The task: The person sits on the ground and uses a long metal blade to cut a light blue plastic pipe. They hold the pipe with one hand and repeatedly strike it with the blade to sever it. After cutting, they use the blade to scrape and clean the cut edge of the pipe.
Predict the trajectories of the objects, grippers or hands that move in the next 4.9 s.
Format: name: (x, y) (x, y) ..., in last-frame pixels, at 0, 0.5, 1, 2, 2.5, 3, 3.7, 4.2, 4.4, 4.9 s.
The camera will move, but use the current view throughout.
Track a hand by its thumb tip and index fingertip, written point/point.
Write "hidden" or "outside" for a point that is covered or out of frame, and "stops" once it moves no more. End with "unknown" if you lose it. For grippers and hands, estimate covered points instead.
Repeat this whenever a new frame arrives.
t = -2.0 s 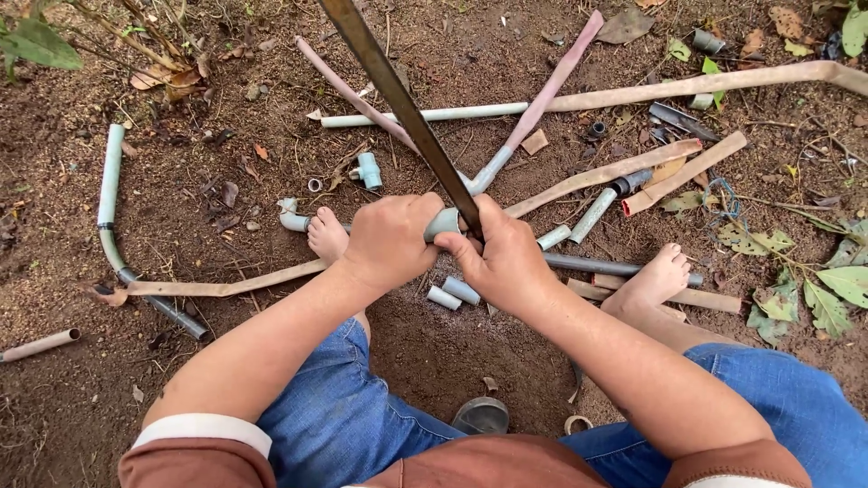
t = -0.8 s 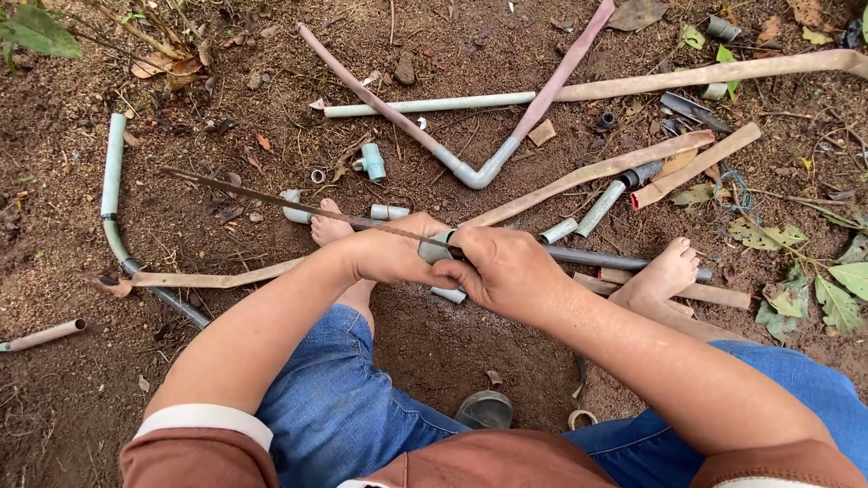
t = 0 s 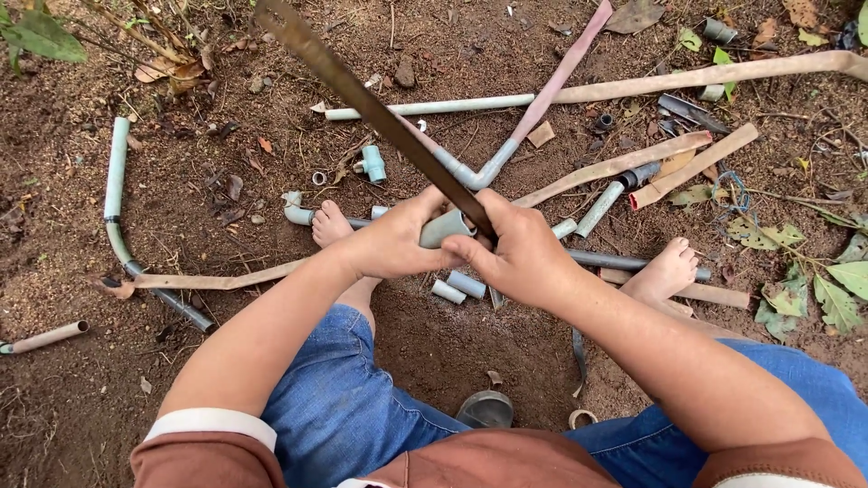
long metal saw blade with black handle: (387, 125) (435, 111) (440, 108) (375, 223) (401, 126) (400, 126) (454, 104) (525, 155) (525, 161) (520, 220)
short pale blue-green pipe piece: (443, 229) (457, 214) (459, 219) (445, 244) (447, 226) (450, 231) (449, 222) (399, 192) (388, 187) (390, 233)
left hand: (461, 263)/(468, 203) (453, 216)/(449, 199) (458, 217)/(438, 215) (439, 269)/(455, 264) (455, 250)/(462, 208) (467, 239)/(446, 232) (466, 254)/(472, 232) (394, 172)/(428, 167) (383, 191)/(409, 163) (399, 253)/(396, 249)
right hand: (446, 242)/(472, 233) (455, 225)/(470, 224) (447, 231)/(475, 230) (457, 256)/(469, 255) (457, 242)/(474, 232) (455, 233)/(475, 242) (487, 215)/(486, 211) (602, 208)/(596, 206) (621, 209)/(610, 194) (629, 217)/(598, 196)

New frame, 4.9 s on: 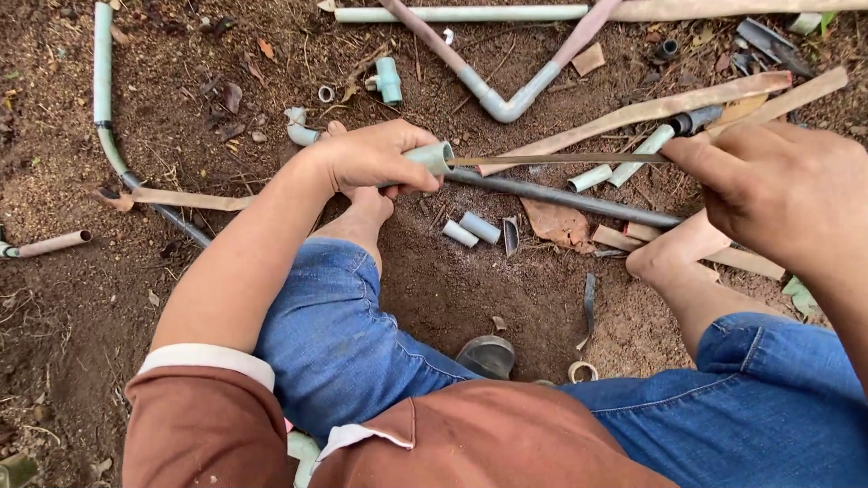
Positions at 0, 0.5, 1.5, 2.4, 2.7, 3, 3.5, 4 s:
long metal saw blade with black handle: (576, 159) (540, 163) (537, 183) (490, 218) (568, 143) (637, 94) (560, 96) (648, 64)
short pale blue-green pipe piece: (423, 161) (428, 177) (426, 168) (435, 154) (387, 92) (413, 109) (428, 118) (434, 106)
left hand: (431, 186)/(428, 181) (426, 190)/(418, 192) (423, 180)/(415, 174) (453, 123)/(445, 121) (408, 100)/(389, 99) (406, 78)/(437, 72) (428, 113)/(446, 67) (440, 138)/(451, 97)
right hand: (717, 167)/(682, 138) (642, 179)/(654, 168) (639, 198)/(657, 207) (538, 283)/(543, 312) (623, 228)/(617, 249) (689, 186)/(686, 148) (657, 175)/(649, 158) (625, 138)/(632, 122)

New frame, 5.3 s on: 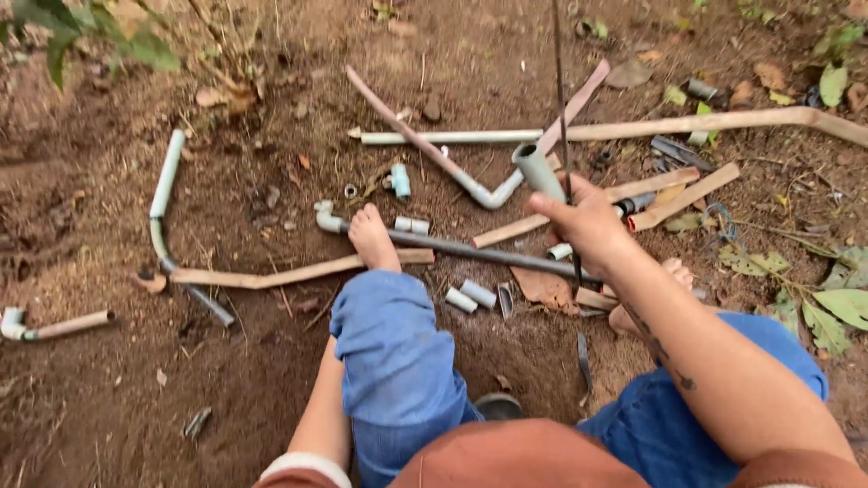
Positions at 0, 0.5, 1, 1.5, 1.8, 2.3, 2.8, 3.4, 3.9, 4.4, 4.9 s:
long metal saw blade with black handle: (562, 95) (563, 94) (556, 103) (549, 97) (566, 97) (568, 148) (481, 125) (513, 175) (538, 216) (528, 256) (495, 241)
short pale blue-green pipe piece: (538, 174) (540, 176) (535, 182) (529, 178) (543, 168) (545, 176) (508, 203) (416, 165) (418, 197) (425, 223) (437, 261)
left hand: (372, 204)/(371, 212) (366, 207)/(365, 213) (361, 203)/(361, 208) (364, 209)/(365, 215) (361, 220)/(360, 217) (364, 270)/(381, 241) (510, 195)/(494, 176) (414, 181)/(416, 168) (430, 213)/(419, 202) (430, 245)/(426, 236) (431, 292)/(426, 282)
right hand: (530, 199)/(540, 190) (532, 199)/(538, 196) (527, 204)/(531, 197) (524, 199)/(529, 192) (537, 192)/(537, 186) (546, 208)/(552, 188) (496, 223)/(509, 214) (572, 280)/(553, 255) (607, 290)/(584, 271) (604, 299)/(590, 291) (552, 234)/(558, 223)

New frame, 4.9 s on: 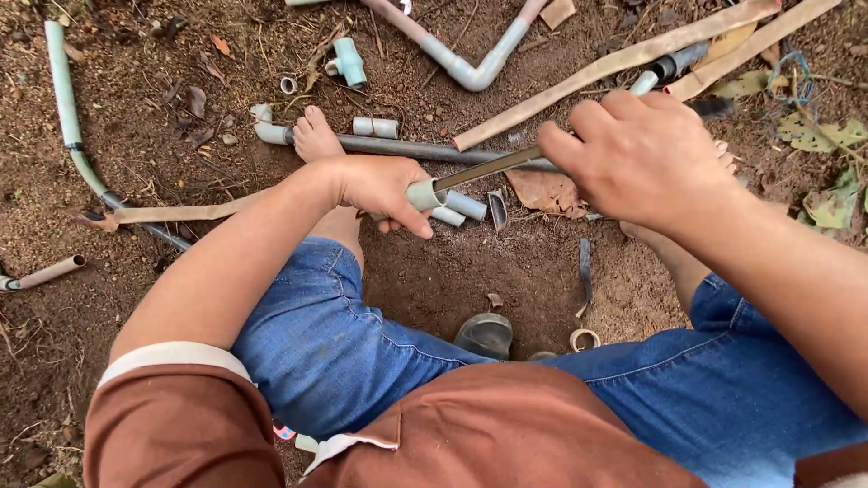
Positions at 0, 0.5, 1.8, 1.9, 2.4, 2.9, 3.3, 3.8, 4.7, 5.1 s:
long metal saw blade with black handle: (488, 168) (463, 164) (446, 170) (439, 177) (431, 181) (424, 189) (440, 186) (457, 163) (464, 177) (488, 142)
short pale blue-green pipe piece: (423, 195) (421, 163) (414, 171) (411, 166) (392, 136) (366, 135) (394, 157) (401, 133) (413, 180) (415, 176)
left hand: (420, 236)/(413, 223) (406, 148)/(406, 150) (400, 135)/(415, 141) (407, 132)/(419, 138) (430, 98)/(404, 87) (402, 83)/(356, 107) (407, 140)/(380, 141) (388, 129)/(390, 120) (401, 191)/(403, 180) (423, 206)/(409, 201)
right hand: (567, 147)/(576, 130) (534, 182)/(545, 195) (514, 190)/(522, 208) (501, 206)/(509, 227) (479, 251)/(474, 269) (499, 267)/(487, 286) (513, 233)/(506, 238) (531, 198)/(526, 204) (542, 169)/(540, 171) (597, 92)/(605, 97)

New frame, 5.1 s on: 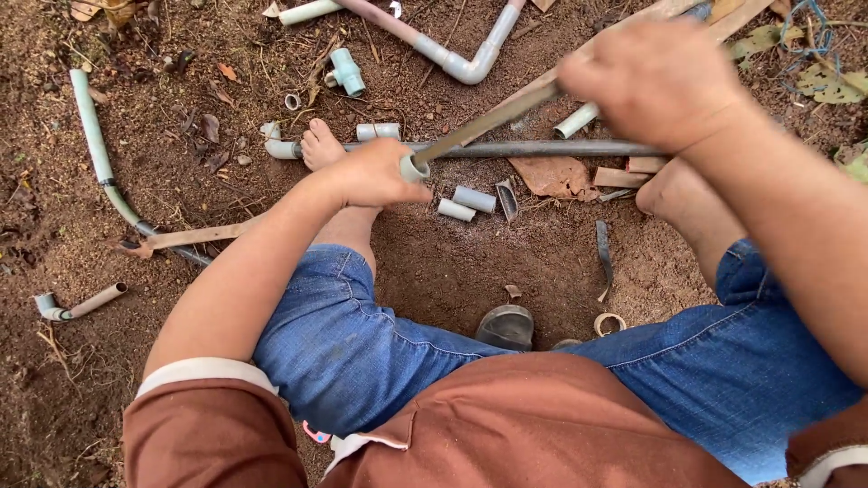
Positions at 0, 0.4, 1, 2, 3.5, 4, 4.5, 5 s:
long metal saw blade with black handle: (481, 125) (452, 96) (393, 39) (355, 59) (388, 30) (414, 25) (382, 35) (596, 7)
short pale blue-green pipe piece: (412, 168) (387, 127) (425, 115) (433, 128) (433, 111) (438, 110) (440, 124) (409, 100)
left hand: (422, 198)/(408, 195) (397, 152)/(389, 129) (435, 125)/(424, 97) (433, 140)/(423, 130) (428, 122)/(419, 111) (440, 116)/(426, 77) (437, 136)/(432, 101) (433, 117)/(422, 95)
right hand: (590, 59)/(599, 63) outside (451, 136)/(470, 124) (438, 132)/(462, 146) (440, 120)/(473, 99) (462, 108)/(466, 94) (437, 127)/(473, 99) (538, 31)/(572, 15)

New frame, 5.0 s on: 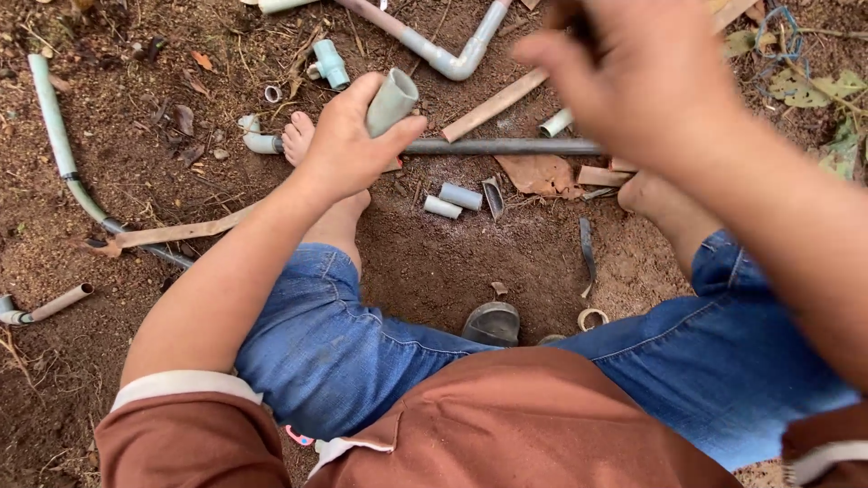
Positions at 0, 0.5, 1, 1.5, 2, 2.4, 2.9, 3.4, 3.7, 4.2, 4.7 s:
long metal saw blade with black handle: (576, 20) (723, 12) (825, 7) (832, 1) outside outside (625, 67) (584, 27) (465, 58) (496, 162) (543, 141)
short pale blue-green pipe piece: (389, 104) (415, 174) (465, 107) (456, 109) stops
short pale blue-green pipe piece: (557, 122) (557, 122) (557, 122) (557, 122) (529, 89) (501, 86) (426, 170) (346, 172) (317, 145) (325, 162) (367, 177)
left hand: (416, 123)/(405, 100) (411, 184)/(414, 160) (481, 111)/(470, 102) (526, 134)/(541, 125) (545, 116)/(541, 108) (503, 102)/(488, 86) (431, 166)/(415, 155) (353, 163)/(344, 159) (331, 139)/(315, 123) (309, 135)/(325, 133) (363, 152)/(379, 153)
right hand: (521, 41)/(554, 27) (772, 16)/outside (794, 28)/(799, 28) (798, 28)/(803, 33) (790, 13)/(790, 17) (709, 37)/outside (686, 83)/(694, 65) (647, 91)/(657, 69) (579, 146)/(565, 153) (626, 218)/(607, 199) (725, 154)/(679, 127)

